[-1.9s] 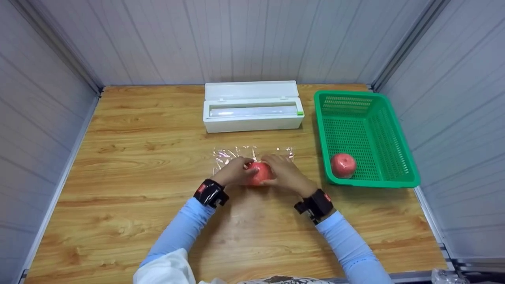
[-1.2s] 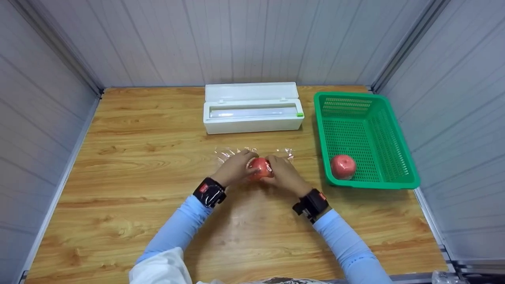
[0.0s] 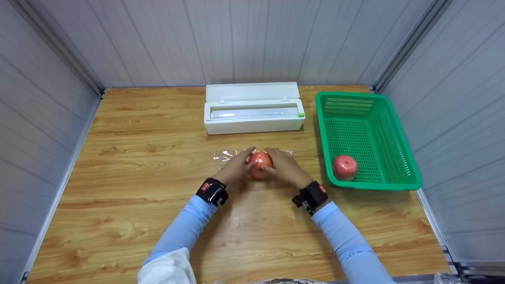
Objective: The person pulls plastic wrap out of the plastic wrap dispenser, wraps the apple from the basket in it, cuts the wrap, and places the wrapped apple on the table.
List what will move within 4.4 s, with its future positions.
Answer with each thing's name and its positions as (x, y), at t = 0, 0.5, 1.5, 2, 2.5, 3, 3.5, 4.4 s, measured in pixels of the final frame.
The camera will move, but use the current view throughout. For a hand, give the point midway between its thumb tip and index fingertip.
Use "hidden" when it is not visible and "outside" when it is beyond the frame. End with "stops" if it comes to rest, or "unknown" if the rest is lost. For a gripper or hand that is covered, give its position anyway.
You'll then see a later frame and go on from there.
red apple: (260, 164) (259, 161) (259, 155) (263, 158) (271, 161) (271, 161) (268, 166) (263, 164)
clear plastic wrap sheet: (253, 158) (254, 158) (246, 158) (241, 160) (245, 162) stops
left hand: (254, 154) (254, 151) (230, 143) (209, 144) (221, 145) (232, 153) (223, 147) (234, 152)
right hand: (260, 157) (260, 160) (259, 154) (262, 158) (270, 161) (270, 162) (267, 166) (262, 164)

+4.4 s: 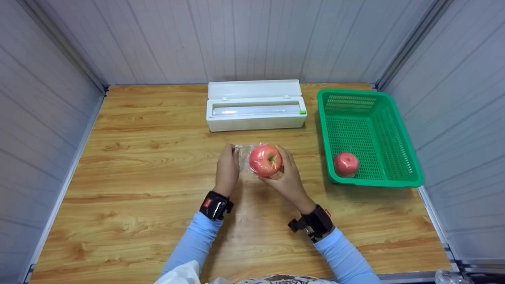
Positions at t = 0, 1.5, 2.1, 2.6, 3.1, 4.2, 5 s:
red apple: (265, 160) (262, 165) (249, 160) (248, 163) (248, 164) (260, 169) (260, 169)
clear plastic wrap sheet: (249, 158) (261, 164) (268, 162) (268, 161) (269, 162) (272, 167) (270, 166)
left hand: (236, 148) (257, 151) (241, 148) (239, 152) (240, 154) (251, 160) (248, 157)
right hand: (263, 160) (261, 164) (282, 156) (278, 161) (291, 155) (284, 152) (280, 153)

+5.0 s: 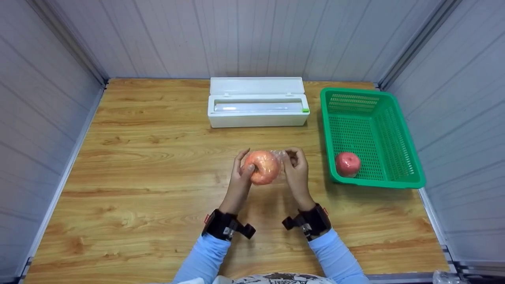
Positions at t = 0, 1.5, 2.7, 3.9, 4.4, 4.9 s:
red apple: (261, 167) (266, 166) (265, 171) (270, 173) (284, 171) (308, 164)
clear plastic wrap sheet: (271, 164) (266, 166) (265, 170) (270, 172) (284, 170) (307, 162)
left hand: (249, 155) (256, 158) (255, 158) (258, 160) (274, 157) (296, 148)
right hand: (281, 151) (268, 157) (270, 157) (279, 160) (291, 159) (312, 161)

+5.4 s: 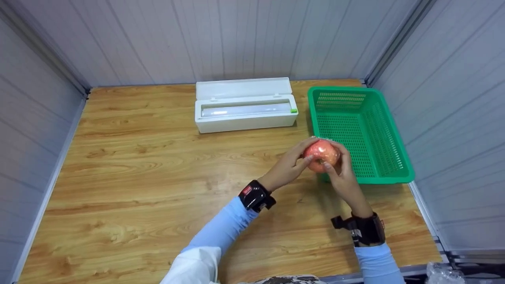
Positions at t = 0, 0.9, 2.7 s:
red apple: (321, 155) (348, 131) (342, 128)
clear plastic wrap sheet: (321, 154) (348, 130) hidden
left hand: (315, 146) (341, 121) unknown
right hand: (324, 151) (352, 124) (335, 127)

